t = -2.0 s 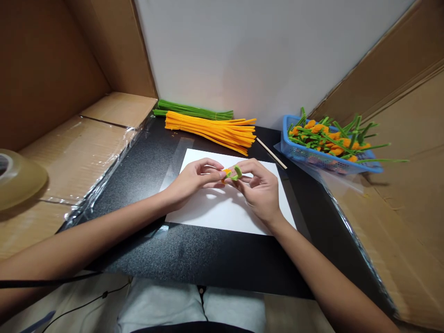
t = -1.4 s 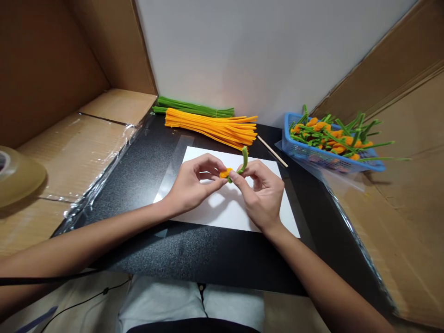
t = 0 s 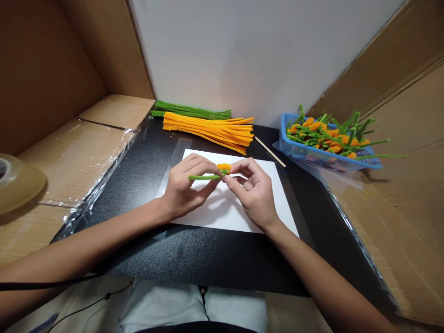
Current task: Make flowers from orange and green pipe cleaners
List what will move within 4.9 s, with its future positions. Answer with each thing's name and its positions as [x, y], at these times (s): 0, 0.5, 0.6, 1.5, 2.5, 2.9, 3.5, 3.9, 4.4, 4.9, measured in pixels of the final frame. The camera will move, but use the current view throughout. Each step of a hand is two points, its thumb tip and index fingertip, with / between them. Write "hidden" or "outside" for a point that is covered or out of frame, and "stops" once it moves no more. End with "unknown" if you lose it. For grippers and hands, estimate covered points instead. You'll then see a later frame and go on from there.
orange and green pipe cleaner flower: [221, 173] [224, 176] [225, 175] [222, 176] [224, 174] [225, 182] [228, 183] [223, 176] [223, 175] [219, 172]
left hand: [220, 178]/[222, 176] [219, 184]/[219, 191] [218, 182]/[224, 187] [221, 174]/[217, 175] [221, 173]/[216, 176] [223, 177]/[219, 178] [221, 178]/[220, 179] [217, 181]/[215, 184] [220, 182]/[218, 181] [217, 176]/[215, 177]
right hand: [224, 175]/[230, 172] [224, 173]/[226, 171] [226, 172]/[230, 169] [216, 182]/[223, 166] [220, 177]/[225, 182] [218, 173]/[218, 172] [219, 173]/[221, 175] [219, 178]/[217, 179] [218, 177]/[219, 176] [226, 179]/[218, 181]

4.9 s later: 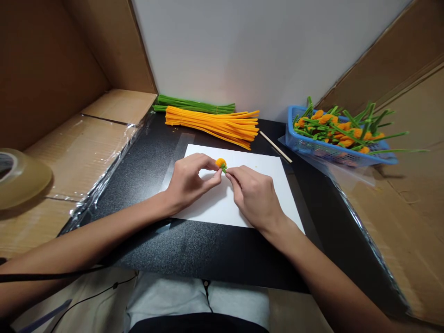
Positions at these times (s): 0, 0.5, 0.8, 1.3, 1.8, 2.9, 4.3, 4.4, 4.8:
orange and green pipe cleaner flower: [223, 166] [221, 167] [218, 170] [206, 179] [207, 182] [209, 180] [225, 166] [227, 166] [227, 173]
left hand: [220, 171]/[218, 172] [220, 169]/[217, 162] [229, 176]/[231, 168] [222, 149]/[212, 186] [224, 150]/[205, 186] [224, 152]/[210, 188] [226, 164]/[221, 156] [227, 165]/[225, 160] [228, 167]/[231, 167]
right hand: [229, 174]/[222, 176] [224, 175]/[226, 177] [230, 175]/[226, 178] [219, 185]/[221, 202] [210, 186]/[220, 206] [218, 187]/[215, 190] [226, 166]/[224, 181] [231, 162]/[228, 178] [231, 167]/[230, 168]

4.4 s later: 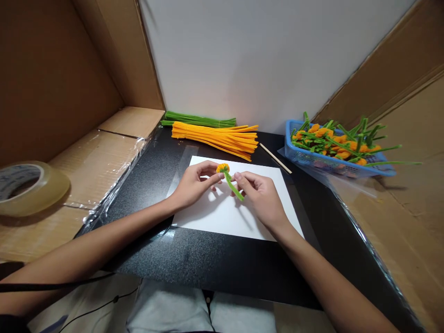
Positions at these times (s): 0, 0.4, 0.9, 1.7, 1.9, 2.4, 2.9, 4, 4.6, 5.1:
orange and green pipe cleaner flower: [228, 178] [228, 184] [228, 185] [227, 185] [229, 188] [230, 185] [231, 189] [234, 192] [232, 194] [238, 197]
left hand: [228, 177]/[226, 171] [229, 179]/[232, 179] [234, 180]/[229, 181] [230, 178]/[226, 178] [232, 182]/[227, 180] [231, 182]/[225, 184] [230, 185]/[226, 191] [233, 184]/[228, 189] [236, 184]/[229, 186] [234, 188]/[228, 190]
right hand: [232, 174]/[230, 189] [232, 179]/[231, 180] [231, 180]/[230, 182] [227, 182]/[228, 180] [226, 182]/[230, 183] [229, 186]/[226, 180] [228, 190]/[223, 183] [231, 186]/[230, 192] [232, 190]/[228, 194] [232, 189]/[233, 193]

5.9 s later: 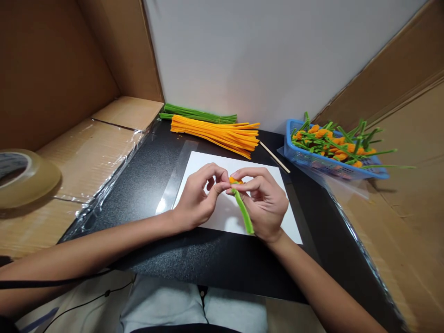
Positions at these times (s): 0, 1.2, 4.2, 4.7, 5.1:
orange and green pipe cleaner flower: [238, 195] [232, 180] hidden hidden hidden
orange pipe cleaner: hidden hidden [223, 166] [216, 159] [215, 155]
orange pipe cleaner: hidden hidden [226, 165] [217, 159] [217, 155]
left hand: [231, 180]/[227, 187] [231, 178]/[218, 172] [205, 144]/[206, 148] [201, 145]/[205, 147] [197, 144]/[197, 144]
right hand: [228, 188]/[232, 191] [226, 181]/[226, 181] unknown

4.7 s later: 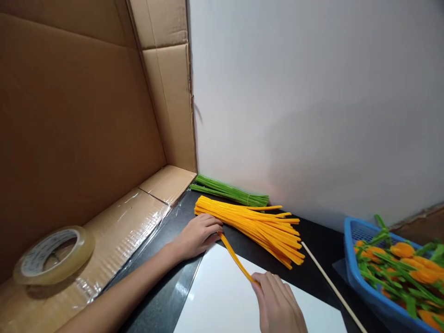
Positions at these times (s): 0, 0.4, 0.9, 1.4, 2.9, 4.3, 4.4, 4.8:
orange pipe cleaner: [237, 260] [237, 252] [240, 252] [240, 255] [263, 294] [169, 326] [168, 326] outside
orange pipe cleaner: [238, 261] [239, 254] [242, 255] [242, 257] outside hidden hidden hidden
left hand: [223, 235]/[227, 235] [219, 230]/[219, 228] [213, 222]/[216, 227] [212, 222]/[215, 225] [253, 296]/[249, 279] outside outside/[251, 316] outside
right hand: [257, 282]/[252, 283] [263, 277]/[259, 281] [271, 280]/[266, 289] [276, 296]/[271, 296] [280, 313]/[272, 308] outside/[259, 332] outside outside

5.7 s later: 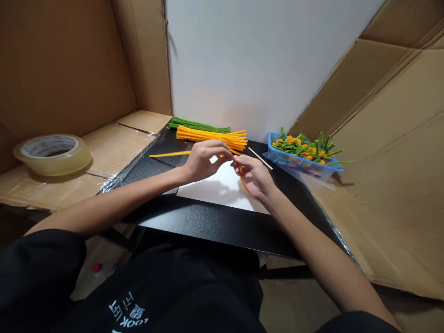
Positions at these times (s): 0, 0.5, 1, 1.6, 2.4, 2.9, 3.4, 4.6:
orange pipe cleaner: [186, 153] [185, 156] [184, 156] [187, 153] [189, 148] [184, 147] [178, 156] [172, 147]
orange pipe cleaner: [243, 184] [280, 180] [277, 158] [237, 159] [258, 192] [274, 178] [275, 181] [245, 173]
left hand: [235, 158]/[234, 159] [231, 155]/[230, 158] [229, 159]/[227, 161] [229, 157]/[230, 159] [231, 166]/[231, 170] [229, 163]/[225, 164] [225, 161]/[224, 162] [211, 156]/[217, 159]
right hand: [233, 154]/[234, 165] [232, 157]/[231, 161] [231, 162]/[230, 161] [232, 158]/[233, 162] [233, 171]/[239, 174] [230, 166]/[230, 168] [230, 166]/[227, 166] [248, 158]/[246, 156]

